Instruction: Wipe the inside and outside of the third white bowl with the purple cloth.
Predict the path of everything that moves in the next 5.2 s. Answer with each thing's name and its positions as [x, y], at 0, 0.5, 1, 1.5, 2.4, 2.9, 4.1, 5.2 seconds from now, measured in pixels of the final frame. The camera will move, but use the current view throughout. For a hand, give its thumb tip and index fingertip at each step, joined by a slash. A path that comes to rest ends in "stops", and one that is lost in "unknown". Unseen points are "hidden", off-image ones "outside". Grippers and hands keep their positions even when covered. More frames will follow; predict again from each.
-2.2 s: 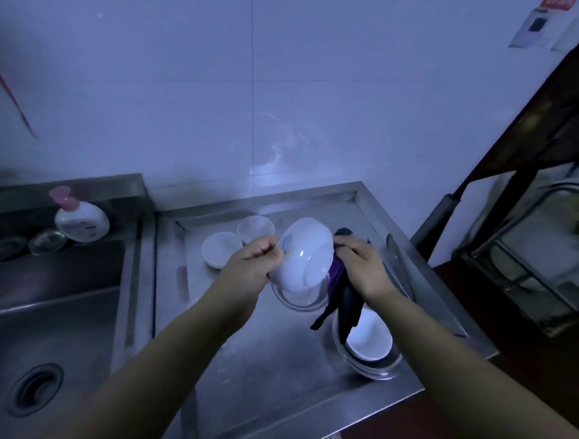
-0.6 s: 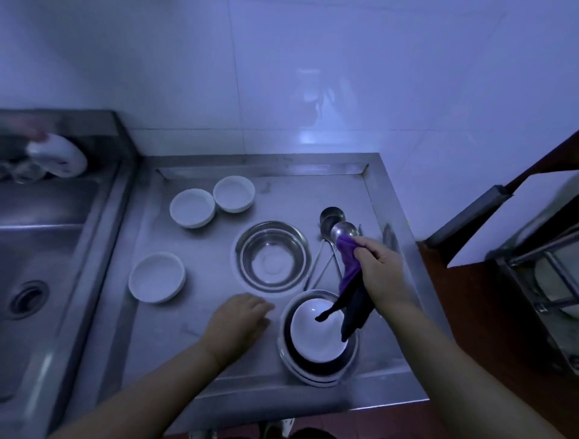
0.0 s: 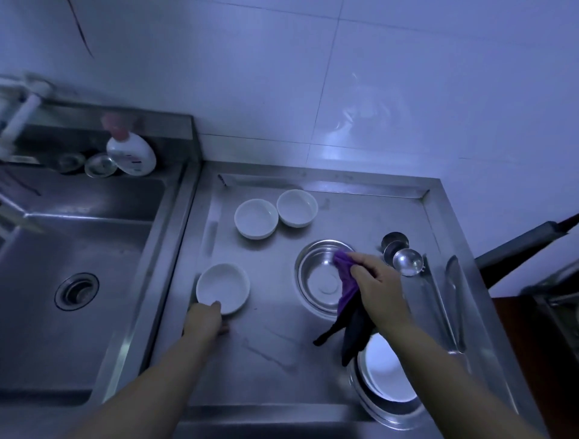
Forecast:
purple and black cloth: [351, 305] [331, 317] [317, 248] [355, 152] [306, 141] [323, 101] [334, 167] [392, 139]
white bowl: [223, 289] [240, 258] [274, 203] [280, 164] [287, 122] [270, 153] [340, 113] [365, 112]
left hand: [217, 306]/[211, 310] [215, 270]/[214, 262] [241, 195]/[243, 162] [221, 108]/[248, 138] [227, 36]/[265, 50] [260, 30]/[264, 84] [271, 45]/outside [336, 110]/outside
right hand: [353, 267]/[343, 256] [336, 278]/[323, 263] [329, 210]/[317, 183] [366, 120]/[397, 73] [278, 226]/[254, 176] [314, 170]/[278, 109] [296, 184]/[271, 158] [355, 166]/[327, 149]

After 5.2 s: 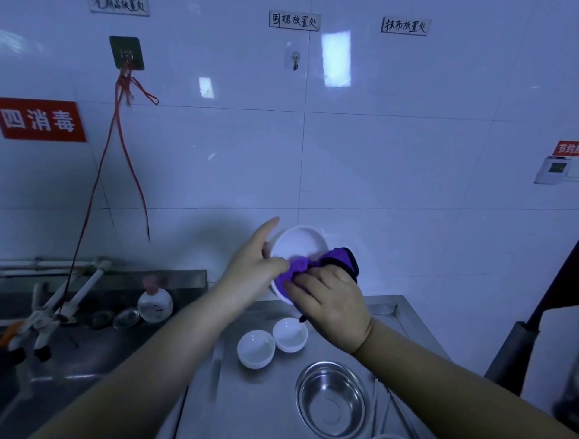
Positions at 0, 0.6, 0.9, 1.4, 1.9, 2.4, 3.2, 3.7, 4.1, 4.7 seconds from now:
purple and black cloth: [314, 270] [308, 282] [306, 282] [306, 286] [335, 318] [330, 272] [330, 292] [319, 254] [331, 243] [324, 252]
white bowl: [299, 262] [291, 289] [298, 265] [285, 300] [293, 295] [305, 280] [307, 252] [293, 247] [298, 253] [295, 253]
left hand: [288, 264]/[288, 220] [287, 270]/[306, 252] [280, 262]/[285, 232] [280, 281]/[303, 271] [282, 310]/[287, 301] [295, 290]/[306, 280] [292, 261]/[302, 242] [274, 250]/[283, 240] [276, 255]/[289, 243] [282, 255]/[294, 242]
right hand: [303, 282]/[290, 277] [305, 294]/[295, 297] [293, 291]/[281, 283] [303, 296]/[295, 300] [316, 322]/[304, 304] [324, 252]/[319, 236] [340, 238]/[323, 231] [314, 267]/[304, 254] [331, 253]/[320, 243] [330, 235]/[318, 229]

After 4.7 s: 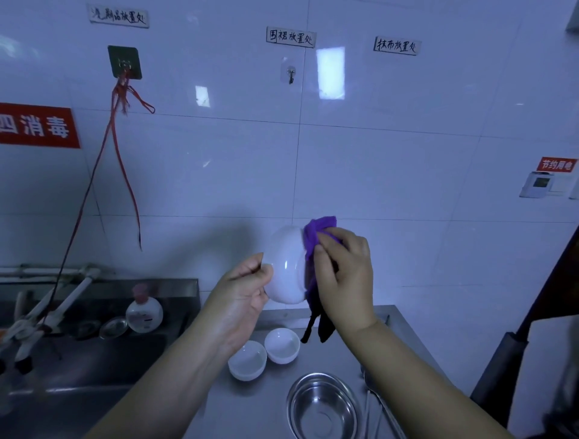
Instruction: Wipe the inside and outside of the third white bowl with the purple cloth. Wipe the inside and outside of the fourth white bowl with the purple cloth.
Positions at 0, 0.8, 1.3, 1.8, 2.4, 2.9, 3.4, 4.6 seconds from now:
purple and black cloth: [317, 262] [297, 263] [321, 296] [290, 269] [289, 350] outside outside [379, 385]
white bowl: [289, 264] [286, 258] [290, 260] [276, 288] [286, 324] [354, 411] outside outside
left hand: [275, 266]/[288, 253] [269, 249]/[276, 247] [265, 258]/[276, 250] [249, 285]/[265, 281] [244, 320]/[257, 322] [345, 410]/[339, 419] outside [294, 384]/[296, 373]
right hand: [323, 246]/[311, 240] [295, 284]/[281, 266] [332, 269]/[324, 253] [298, 263]/[279, 250] [299, 301]/[282, 295] [474, 424]/[467, 414] outside [376, 350]/[370, 344]

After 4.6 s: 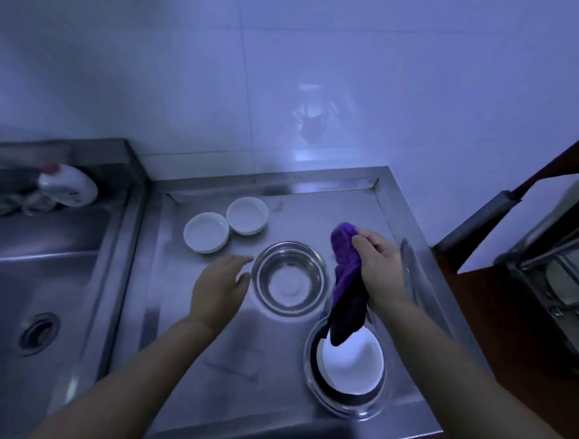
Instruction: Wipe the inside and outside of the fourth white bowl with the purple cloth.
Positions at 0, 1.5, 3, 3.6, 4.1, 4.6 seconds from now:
purple and black cloth: [346, 282] [221, 225] [13, 189] [82, 145] [51, 194] [18, 173]
white bowl: [206, 233] [182, 194] [64, 132] [88, 145] [88, 156] [78, 109]
left hand: [243, 273]/[248, 260] [138, 197]/[137, 178] outside outside outside outside
right hand: [350, 239]/[343, 235] [199, 199]/[203, 181] outside [107, 193]/[61, 134] [51, 209]/[13, 200] outside

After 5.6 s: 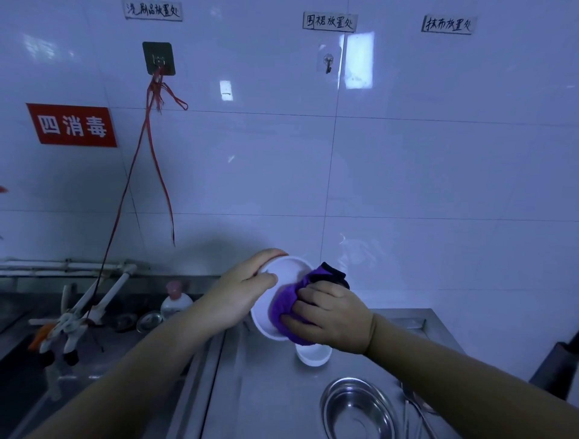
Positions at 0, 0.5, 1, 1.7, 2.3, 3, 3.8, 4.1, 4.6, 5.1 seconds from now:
purple and black cloth: [299, 299] [287, 309] [288, 299] [304, 307] [334, 270] [323, 268] [318, 266] [332, 255] [314, 249] [335, 278]
white bowl: [283, 297] [285, 283] [282, 270] [282, 291] [290, 283] [303, 288] [291, 256] [296, 262] [297, 252] [299, 261]
left hand: [274, 278]/[292, 259] [264, 275]/[274, 247] [266, 275]/[266, 243] [272, 291]/[268, 252] [278, 298]/[289, 295] [298, 293]/[312, 280] [267, 254]/[285, 239] [273, 264]/[289, 250] [280, 256]/[296, 245] [278, 263]/[295, 251]
right hand: [297, 304]/[286, 306] [278, 305]/[271, 303] [282, 300]/[268, 290] [302, 314]/[295, 313] [321, 266]/[324, 246] [323, 252]/[300, 243] [314, 278]/[305, 266] [331, 266]/[323, 252] [313, 262]/[302, 253] [342, 248]/[327, 237]

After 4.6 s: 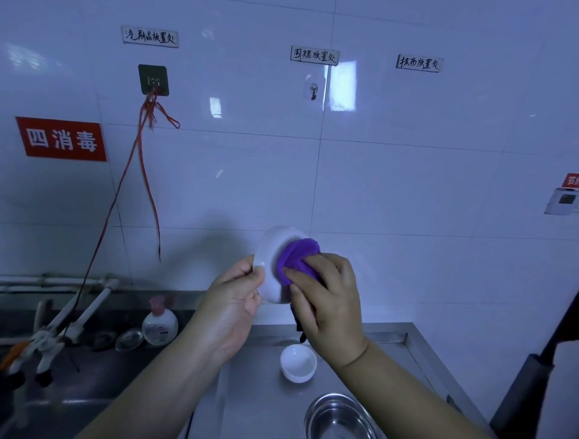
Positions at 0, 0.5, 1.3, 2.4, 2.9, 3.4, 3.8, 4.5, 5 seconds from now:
purple and black cloth: [299, 262] [317, 289] [319, 292] [322, 293] [314, 275] [312, 292] [301, 281] [303, 297] [285, 308]
white bowl: [282, 265] [284, 273] [292, 271] [297, 261] [281, 284] [280, 263] [277, 273] [256, 285] [250, 307]
left hand: [266, 268]/[281, 259] [265, 276]/[281, 264] [272, 279]/[288, 274] [289, 261]/[296, 246] [269, 280]/[276, 271] [254, 249]/[275, 243] [250, 261]/[276, 260] [232, 273]/[253, 270] [233, 309]/[250, 299]
right hand: [298, 275]/[287, 266] [324, 262]/[311, 252] [318, 238]/[304, 235] [311, 269]/[322, 229] [290, 285]/[291, 239] [314, 271]/[319, 239] [289, 298]/[289, 270] [302, 310]/[292, 297] [282, 315]/[280, 296]

